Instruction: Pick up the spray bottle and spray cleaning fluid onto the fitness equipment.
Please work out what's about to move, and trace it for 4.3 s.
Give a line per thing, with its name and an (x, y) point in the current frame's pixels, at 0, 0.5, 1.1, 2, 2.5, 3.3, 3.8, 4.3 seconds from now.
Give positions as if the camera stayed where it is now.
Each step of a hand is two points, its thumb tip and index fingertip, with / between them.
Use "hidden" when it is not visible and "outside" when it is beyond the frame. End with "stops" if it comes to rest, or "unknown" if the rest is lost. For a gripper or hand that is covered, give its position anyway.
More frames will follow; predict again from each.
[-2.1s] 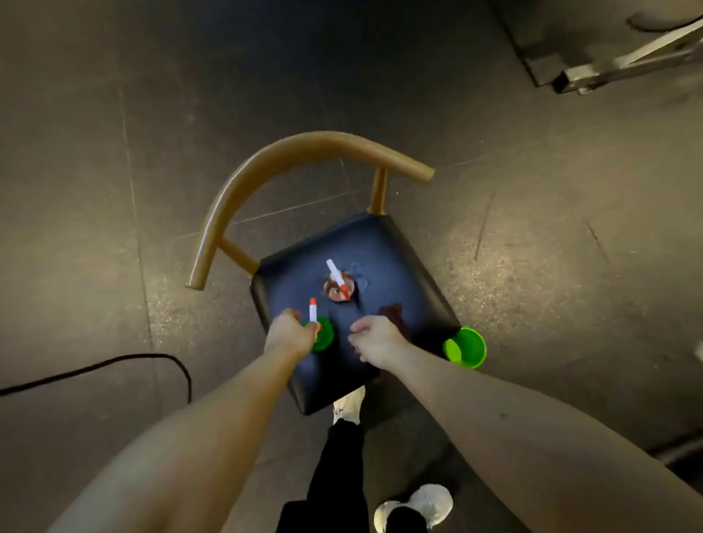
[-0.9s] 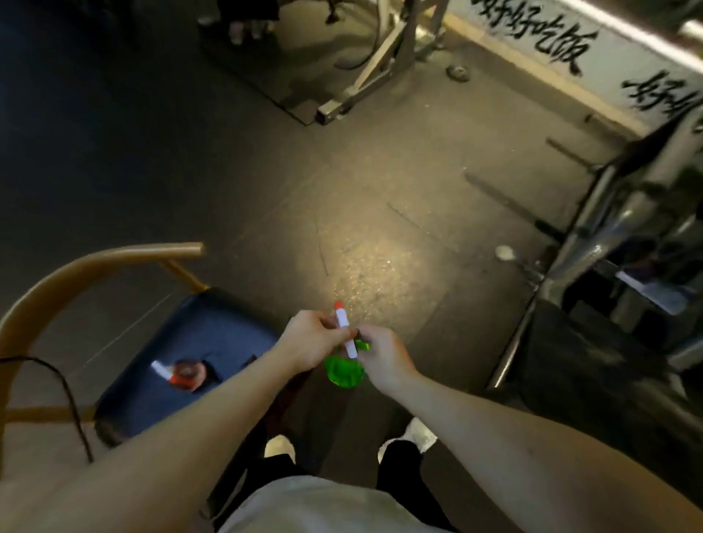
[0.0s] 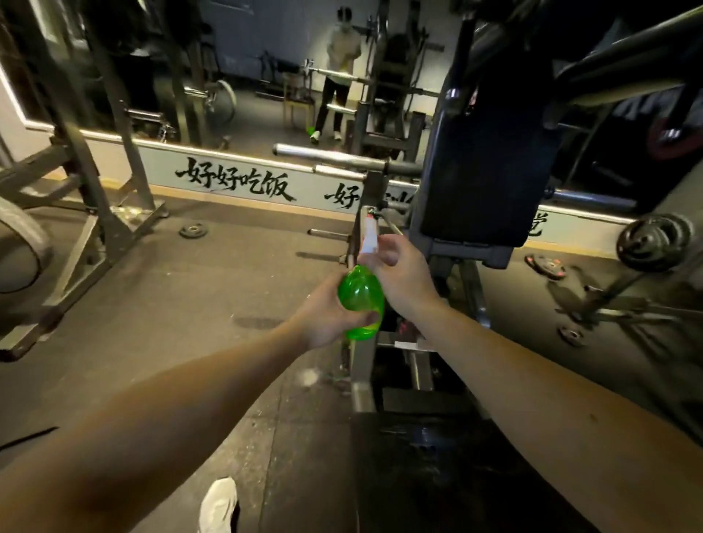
green spray bottle: (361, 293) (386, 149) (442, 88) (398, 75) (392, 98) (381, 85) (403, 62) (465, 16)
left hand: (377, 324)/(360, 283) (392, 166)/(392, 144) (449, 102)/(445, 84) (391, 85)/(410, 79) (384, 103)/(401, 102) (377, 97)/(392, 90) (396, 74)/(412, 65) (451, 32)/(479, 24)
right hand: (358, 259)/(371, 243) (386, 114)/(393, 109) (435, 42)/(451, 45) (394, 35)/(424, 40) (397, 66)/(410, 75) (381, 51)/(395, 53) (415, 28)/(421, 30) outside

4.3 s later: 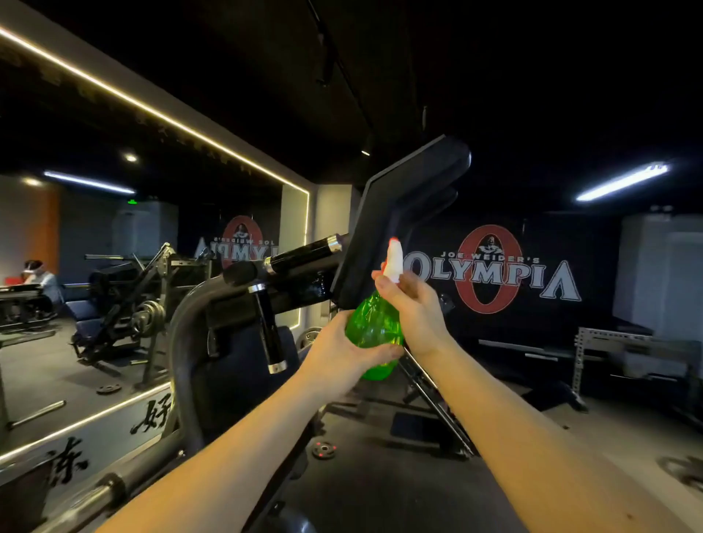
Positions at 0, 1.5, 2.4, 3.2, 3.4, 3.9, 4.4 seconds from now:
green spray bottle: (376, 323) (182, 409) (135, 349) (113, 447) (117, 477) outside outside
left hand: (403, 352)/(372, 321) (199, 424)/(186, 400) (141, 355)/(144, 350) (123, 456)/(108, 443) (127, 491)/(112, 474) outside outside
right hand: (374, 279)/(374, 276) (174, 370)/(183, 360) (120, 312)/(134, 320) (104, 410)/(111, 412) (109, 444)/(118, 445) outside outside

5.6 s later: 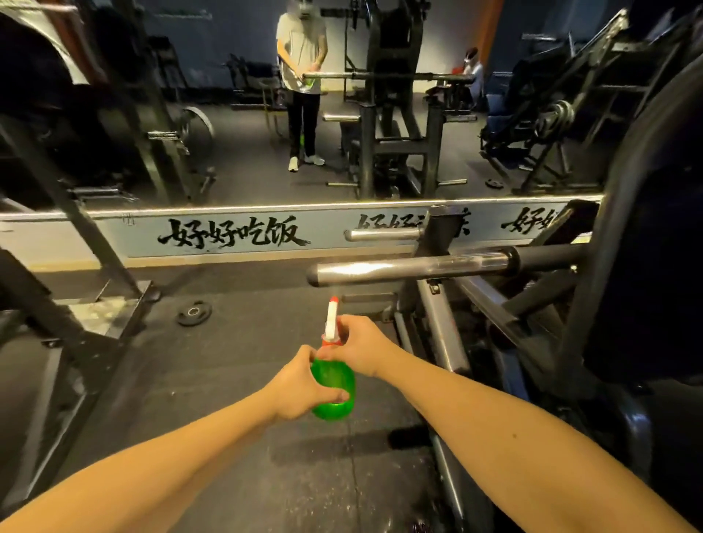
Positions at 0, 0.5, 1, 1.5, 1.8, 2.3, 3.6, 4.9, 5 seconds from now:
green spray bottle: (332, 374) (360, 351) (456, 348) (526, 364) (529, 411) (518, 431) (228, 369) (325, 236) (338, 234)
left hand: (346, 397)/(322, 365) (367, 375)/(355, 341) (462, 370)/(447, 337) (534, 388)/(514, 352) (540, 437)/(515, 399) (520, 459)/(505, 422) (234, 394)/(245, 357) (318, 243)/(333, 242) (329, 242)/(346, 241)
right hand: (315, 356)/(330, 344) (354, 331)/(365, 325) (455, 322)/(464, 321) (528, 341)/(538, 330) (529, 387)/(538, 377) (517, 412)/(526, 402) (208, 351)/(233, 338) (327, 223)/(340, 223) (342, 223)/(356, 222)

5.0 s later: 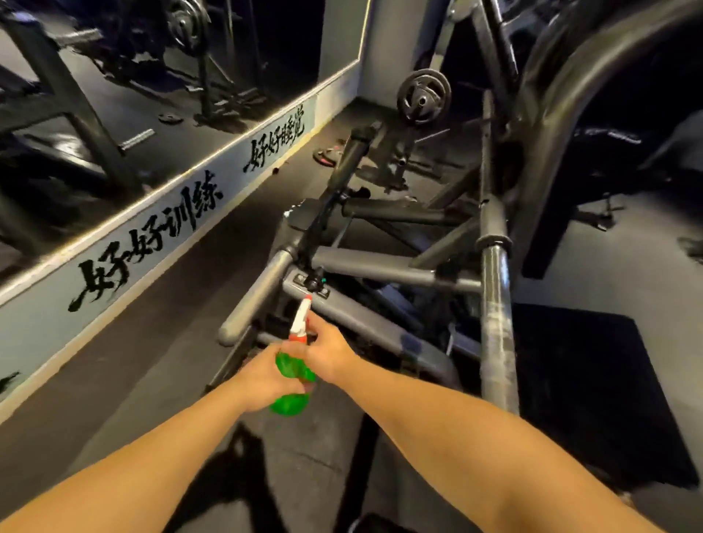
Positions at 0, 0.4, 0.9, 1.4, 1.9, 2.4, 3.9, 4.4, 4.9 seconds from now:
green spray bottle: (293, 370) (368, 334) (409, 289) (406, 297) (383, 298) (339, 298) (374, 363) (400, 377) (422, 412)
left hand: (308, 398)/(304, 364) (376, 356)/(371, 340) (408, 302)/(406, 300) (405, 310)/(409, 298) (389, 311)/(388, 300) (349, 311)/(339, 295) (379, 373)/(375, 368) (400, 390)/(399, 381) (420, 423)/(418, 411)
right hand: (286, 351)/(293, 327) (361, 308)/(373, 304) (417, 258)/(429, 267) (417, 279)/(431, 281) (388, 277)/(389, 285) (339, 278)/(348, 274) (382, 350)/(385, 353) (410, 366)/(409, 370) (432, 401)/(434, 404)

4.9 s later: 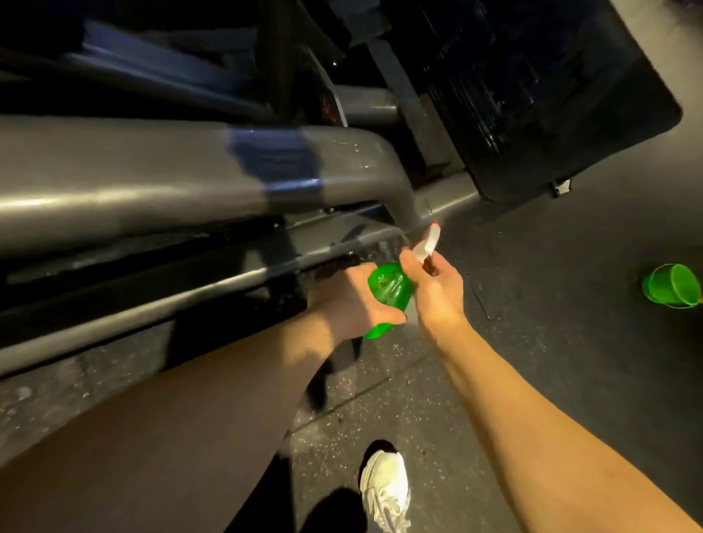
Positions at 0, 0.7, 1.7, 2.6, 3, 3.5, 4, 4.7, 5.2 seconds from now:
green spray bottle: (391, 289) (371, 317) (197, 425) outside outside hidden hidden hidden hidden
left hand: (403, 317)/(382, 293) (392, 333)/(363, 313) (235, 429)/(185, 411) outside unknown
right hand: (399, 255)/(401, 257) (363, 293)/(368, 289) (144, 419)/(157, 369) outside unknown

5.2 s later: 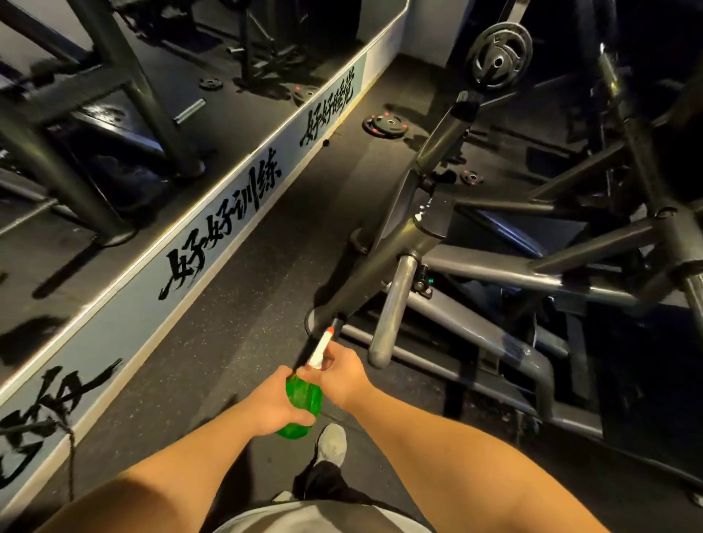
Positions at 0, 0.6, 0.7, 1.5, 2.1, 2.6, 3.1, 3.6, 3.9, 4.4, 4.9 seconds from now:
green spray bottle: (302, 396) (282, 305) (278, 304) (258, 368) (276, 355) (277, 304) (297, 247) (325, 230) (334, 213) (318, 213) (302, 236)
left hand: (314, 425)/(302, 383) (289, 326)/(282, 299) (281, 324)/(277, 299) (252, 381)/(255, 363) (273, 366)/(273, 352) (270, 318)/(278, 303) (286, 258)/(307, 243) (317, 241)/(337, 224) (325, 223)/(348, 210) (307, 216)/(333, 215) (291, 242)/(309, 236)
right hand: (298, 375)/(310, 362) (282, 285)/(293, 283) (277, 286)/(290, 285) (266, 360)/(275, 362) (282, 345)/(288, 345) (281, 294)/(293, 292) (306, 233)/(322, 234) (334, 211)/(346, 219) (345, 196)/(358, 205) (333, 198)/(347, 210) (311, 223)/(326, 230)

